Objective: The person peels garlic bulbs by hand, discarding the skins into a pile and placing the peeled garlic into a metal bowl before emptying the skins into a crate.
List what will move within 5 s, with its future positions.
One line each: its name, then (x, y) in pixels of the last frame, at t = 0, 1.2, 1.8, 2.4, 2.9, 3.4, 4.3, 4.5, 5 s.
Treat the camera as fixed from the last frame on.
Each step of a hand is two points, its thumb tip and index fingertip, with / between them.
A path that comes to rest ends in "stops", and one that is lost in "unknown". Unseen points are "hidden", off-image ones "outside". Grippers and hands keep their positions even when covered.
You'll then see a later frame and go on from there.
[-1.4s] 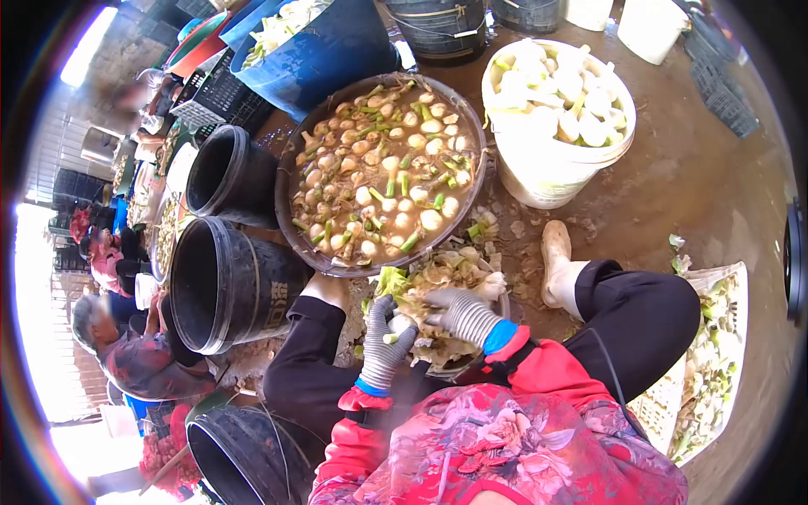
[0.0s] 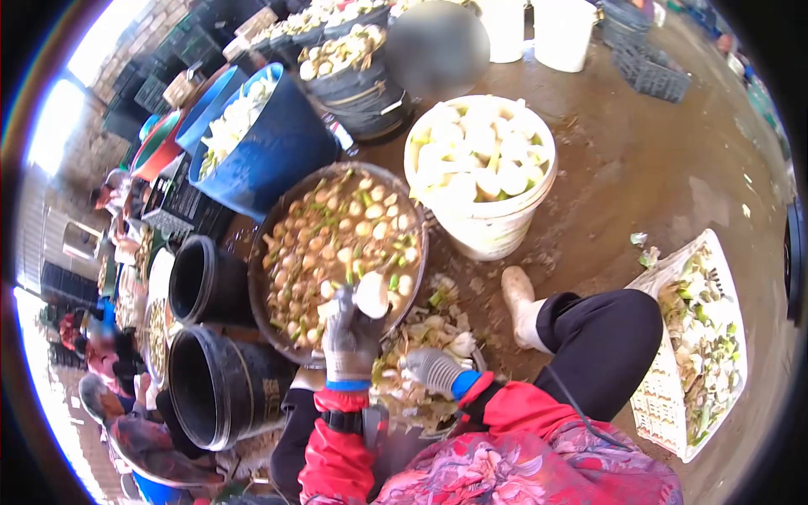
metal bowl: (423, 376) (422, 383) (431, 378) (432, 370) (541, 312) (710, 229) (743, 294) (778, 308) (735, 245)
heap of garlic skins: (423, 364) (420, 372) (434, 369) (431, 364) (534, 306) (691, 208) (701, 341) stops
left hand: (343, 303)/(350, 287) (355, 381)/(359, 393) (422, 382)/(398, 371) (380, 391)/(376, 383) (475, 323)/(477, 321) (654, 206)/(649, 207) (424, 363)/(428, 367) (397, 381)/(398, 364) (402, 376)/(401, 364)
right hand: (408, 370)/(403, 364) (478, 341)/(488, 336) (469, 355)/(476, 347) (487, 343)/(489, 344) (593, 267)/(597, 267) (752, 218)/(752, 215) (755, 333)/(756, 327) unknown

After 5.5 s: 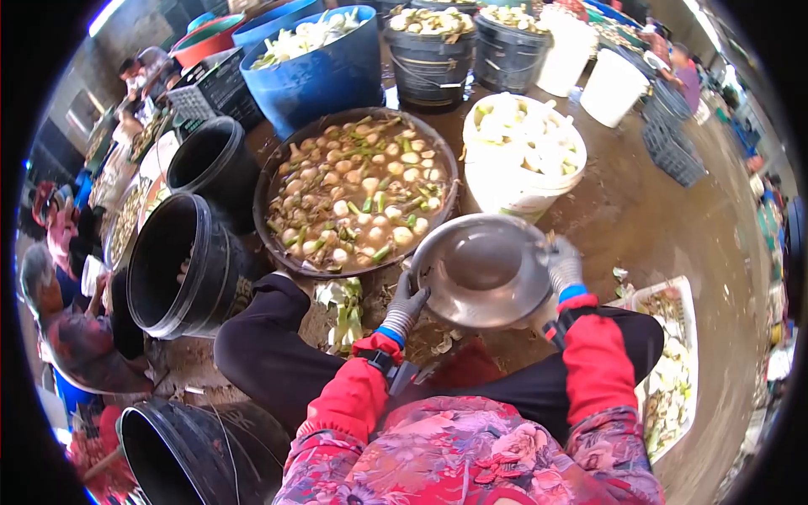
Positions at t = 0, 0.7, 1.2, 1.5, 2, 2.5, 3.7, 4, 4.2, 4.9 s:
metal bowl: (482, 270) (416, 320) stops
garlic bulb with stalk: hidden (402, 227) (405, 205) (392, 249) (413, 282) (413, 286) (381, 293) (389, 304) (380, 303) (338, 291)
small paring knife: hidden hidden (427, 272) (412, 244) (397, 259) (401, 265) (422, 288) (426, 292) (407, 311) (418, 304)
left hand: (431, 290)/(415, 271) (403, 239)/(394, 226) (404, 204)/(388, 199) (400, 263)/(384, 242) (430, 298)/(403, 268) (424, 293)/(407, 274) (378, 278)/(373, 277) (372, 280)/(383, 282) (369, 281)/(374, 284) (319, 287)/(333, 283)
right hand: (538, 255)/(541, 249) (454, 282)/(459, 283) (424, 276)/(424, 272) (424, 261)/(420, 251) (430, 271)/(428, 267) (428, 275)/(428, 263) (405, 291)/(404, 275) (435, 274)/(435, 272) (406, 302)/(413, 284) (466, 246)/(461, 231)

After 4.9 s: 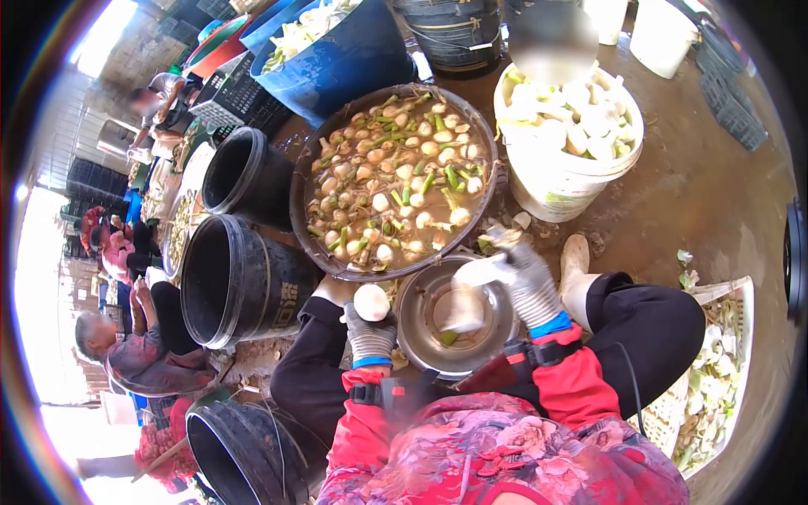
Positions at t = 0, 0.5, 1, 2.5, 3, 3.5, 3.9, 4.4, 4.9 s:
garlic bulb with stalk: (371, 302) (413, 315) hidden hidden hidden hidden hidden hidden hidden
garlic bulb with stalk: hidden hidden hidden (419, 300) (420, 293) (414, 300) (412, 302) (399, 315) (409, 307)
left hand: (351, 301)/(366, 294) (390, 309)/(409, 307) (411, 131)/(413, 118) (403, 300)/(415, 285) (401, 293)/(416, 282) (392, 278)/(415, 278) (418, 293)/(408, 287) (390, 314)/(394, 297) (413, 319)/(403, 302)
right hand: (492, 266)/(488, 246) (462, 311)/(463, 305) (444, 305)/(445, 312) (441, 293)/(437, 284) (444, 284)/(436, 280) (433, 305)/(430, 296) (425, 315)/(421, 307) (454, 313)/(457, 294) (434, 302)/(434, 276)

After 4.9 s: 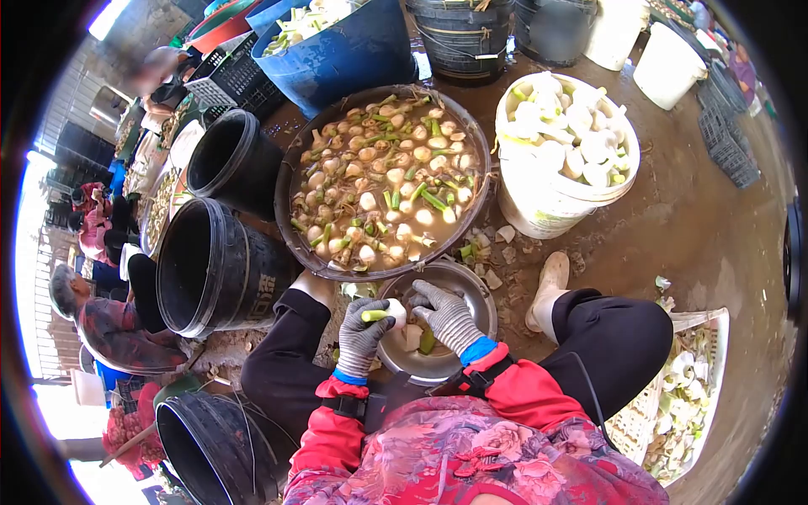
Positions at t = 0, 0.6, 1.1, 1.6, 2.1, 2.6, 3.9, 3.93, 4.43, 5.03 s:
garlic bulb with stalk: (391, 313) (393, 315) (432, 278) hidden hidden hidden hidden hidden hidden hidden
garlic bulb with stalk: hidden hidden hidden hidden hidden (423, 247) (415, 308) (414, 307) (395, 292) (403, 343)
left hand: (394, 325)/(385, 307) (377, 325)/(382, 308) (410, 255)/(428, 256) (553, 91)/(541, 68) (461, 217)/(446, 202) (431, 250)/(416, 220) (432, 325)/(398, 283) (433, 324)/(398, 282) (417, 295)/(381, 276) (390, 322)/(409, 316)
right hand: (417, 310)/(418, 283) (434, 297)/(433, 280) (438, 304)/(435, 302) (437, 295)/(436, 287) (442, 287)/(440, 283) (444, 267)/(441, 254) (426, 289)/(420, 283) (426, 289)/(421, 281) (412, 299)/(406, 289) (451, 294)/(451, 291)

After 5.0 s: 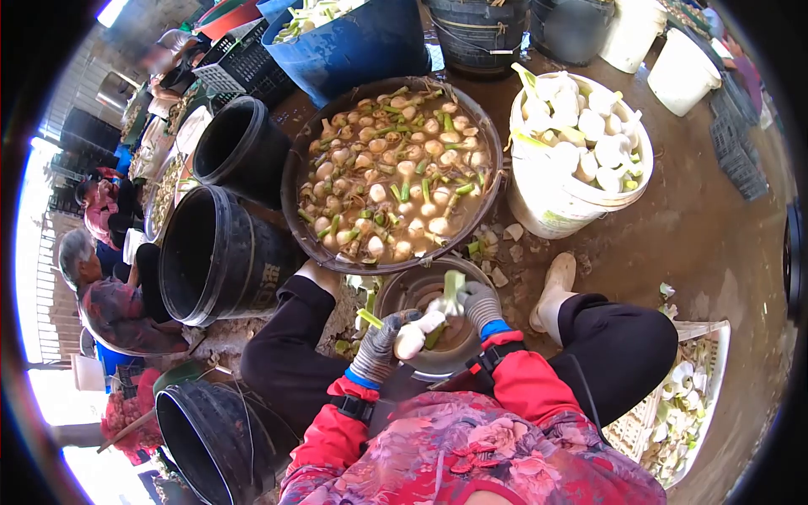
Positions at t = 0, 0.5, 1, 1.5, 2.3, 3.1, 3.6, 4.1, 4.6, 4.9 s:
garlic bulb with stalk: (408, 340) (411, 311) (388, 296) (558, 104) hidden hidden hidden hidden hidden hidden
garlic bulb with stalk: hidden hidden hidden hidden hidden (433, 279) (425, 297) (426, 298) (410, 293) (392, 297)
left hand: (396, 319)/(415, 313) (400, 303)/(399, 295) (368, 298)/(377, 288) (576, 104)/(574, 101) (433, 207)/(428, 208) (443, 292)/(431, 260) (424, 300)/(429, 276) (439, 315)/(420, 275) (388, 282)/(397, 284) (395, 288)/(400, 292)
right hand: (457, 291)/(458, 288) (434, 297)/(429, 286) (463, 281)/(461, 282) (423, 317)/(424, 310) (438, 293)/(435, 290) (443, 270)/(445, 254) (441, 288)/(441, 266) (435, 285)/(432, 284) (428, 285)/(424, 276) (418, 299)/(413, 282)

